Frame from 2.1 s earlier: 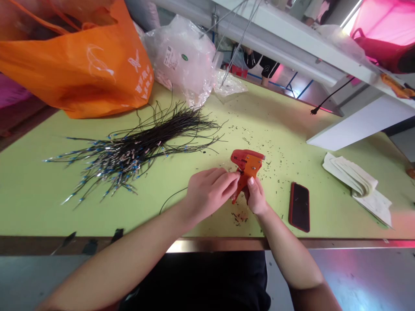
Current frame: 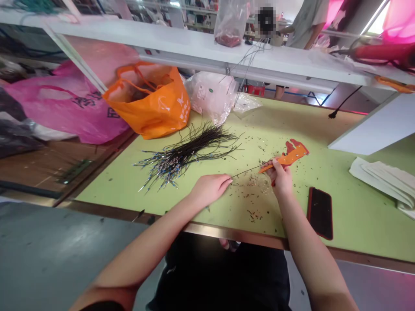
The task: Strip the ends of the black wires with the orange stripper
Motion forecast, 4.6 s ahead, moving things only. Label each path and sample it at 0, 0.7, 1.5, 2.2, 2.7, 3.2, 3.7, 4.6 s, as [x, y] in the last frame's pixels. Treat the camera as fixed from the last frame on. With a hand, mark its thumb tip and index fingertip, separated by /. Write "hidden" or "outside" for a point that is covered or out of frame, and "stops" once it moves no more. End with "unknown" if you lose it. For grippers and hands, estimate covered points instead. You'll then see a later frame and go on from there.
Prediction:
orange wire stripper: [289, 158] [278, 159] [274, 159] [273, 160] [272, 161] [271, 160] [269, 161] [267, 160]
thin black wire: [233, 177] [187, 150] hidden hidden hidden hidden hidden hidden
thin black wire: hidden hidden [211, 154] [172, 98] [131, 85] hidden hidden hidden
left hand: [230, 180]/[228, 184] [192, 150]/[191, 146] [214, 156]/[209, 156] [164, 75]/[155, 80] [92, 78]/[89, 72] unknown
right hand: [273, 159]/[275, 161] [267, 161]/[267, 163] [262, 162]/[261, 165] [261, 163]/[261, 165] [259, 164]/[260, 165] [258, 164]/[259, 165] [258, 164]/[258, 167] [255, 165]/[255, 168]

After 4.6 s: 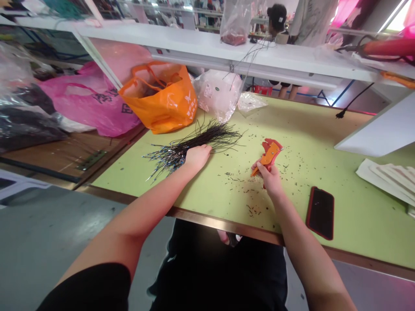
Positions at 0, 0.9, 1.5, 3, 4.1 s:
orange wire stripper: [268, 156] [264, 158] [263, 158] [274, 159] [258, 160]
thin black wire: hidden [215, 147] [189, 92] hidden hidden
left hand: [208, 152]/[208, 153] [215, 149]/[213, 152] [169, 79]/[168, 82] [241, 168]/[243, 168] [201, 156]/[200, 159]
right hand: [256, 161]/[256, 164] [253, 162]/[254, 165] [253, 163]/[254, 165] [267, 158]/[265, 170] [249, 167]/[249, 168]

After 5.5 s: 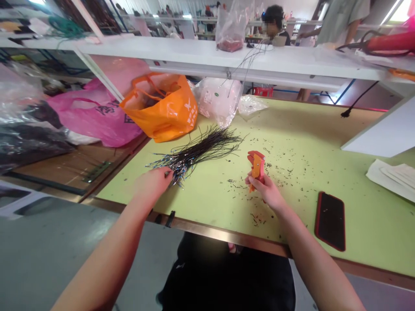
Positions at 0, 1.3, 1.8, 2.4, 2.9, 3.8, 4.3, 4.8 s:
orange wire stripper: [255, 168] [257, 167] [241, 186] [251, 173] [258, 169] [255, 172] [253, 172] [251, 172]
bundle of black wires: [197, 151] [194, 152] [192, 155] [189, 153] stops
left hand: [170, 173]/[169, 175] [184, 163]/[185, 161] [209, 159]/[207, 150] [190, 152]/[189, 147] [207, 155]/[202, 145] [207, 151]/[208, 146] [209, 151]/[211, 151] [207, 149]/[205, 145]
right hand: [248, 177]/[248, 178] [249, 176]/[249, 176] [249, 193]/[245, 188] [245, 182]/[248, 187] [253, 175]/[254, 187] [248, 178]/[249, 184] unknown

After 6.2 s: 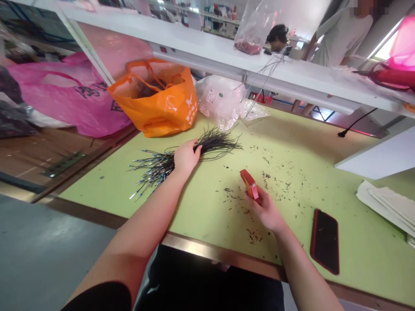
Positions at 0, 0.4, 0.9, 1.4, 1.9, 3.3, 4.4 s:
orange wire stripper: [250, 186] [249, 186] [248, 185] [246, 189] [246, 190] [245, 187] [278, 178]
thin black wire: hidden hidden hidden hidden hidden [200, 118] [204, 192]
left hand: [199, 145]/[197, 140] [202, 148]/[204, 146] [200, 146]/[201, 145] [217, 149]/[221, 147] [217, 146]/[218, 148] [196, 101]/[198, 106] [233, 178]/[239, 176]
right hand: [245, 196]/[246, 198] [243, 198]/[246, 200] [243, 195]/[247, 200] [241, 199]/[247, 202] [243, 201]/[247, 203] [243, 198]/[244, 198] [270, 180]/[266, 179]

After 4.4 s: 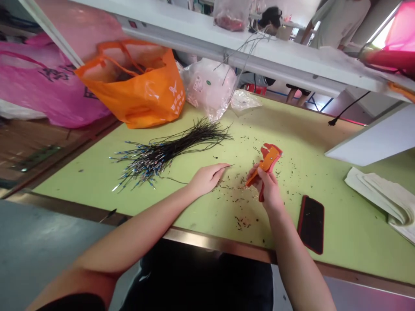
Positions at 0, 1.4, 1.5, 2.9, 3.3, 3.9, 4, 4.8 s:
orange wire stripper: [265, 165] [239, 179] [239, 180] [238, 177] [305, 171] [240, 175] stops
thin black wire: [191, 182] [182, 182] [182, 182] [182, 182] [168, 180] [183, 182] [184, 182] [187, 187]
left hand: [221, 168]/[228, 165] [216, 170]/[221, 172] [216, 169]/[221, 172] [216, 167]/[221, 171] [192, 147]/[198, 148] [219, 169]/[224, 168] [221, 171]/[224, 172] [227, 178]/[230, 178]
right hand: [257, 167]/[254, 167] [235, 189]/[231, 196] [234, 189]/[231, 197] [235, 185]/[234, 199] [296, 167]/[288, 170] [234, 181]/[228, 184] [231, 184]/[226, 187] [231, 185]/[229, 192]

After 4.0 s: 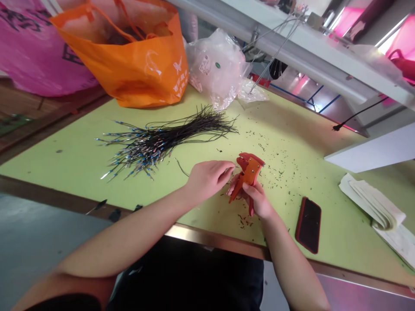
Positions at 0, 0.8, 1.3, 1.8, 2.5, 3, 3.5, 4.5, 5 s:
orange wire stripper: [248, 175] [248, 175] [248, 177] [253, 177] [258, 177] [257, 177] [259, 174] [276, 169] [293, 169]
thin black wire: [190, 177] [194, 182] [195, 182] [196, 185] [197, 186] [197, 186] [198, 184] [235, 173] [234, 169]
left hand: [230, 169]/[233, 169] [237, 177]/[240, 177] [236, 177]/[240, 177] [241, 182]/[245, 181] [238, 185]/[248, 184] [238, 185]/[249, 183] [238, 183]/[247, 182] [237, 176]/[241, 175] [228, 173]/[230, 172]
right hand: [241, 183]/[234, 185] [240, 185]/[236, 191] [242, 186]/[235, 194] [251, 185]/[240, 193] [257, 184]/[242, 189] [258, 184]/[242, 192] [257, 182]/[247, 192] [260, 172]/[259, 171] [282, 166]/[283, 167]

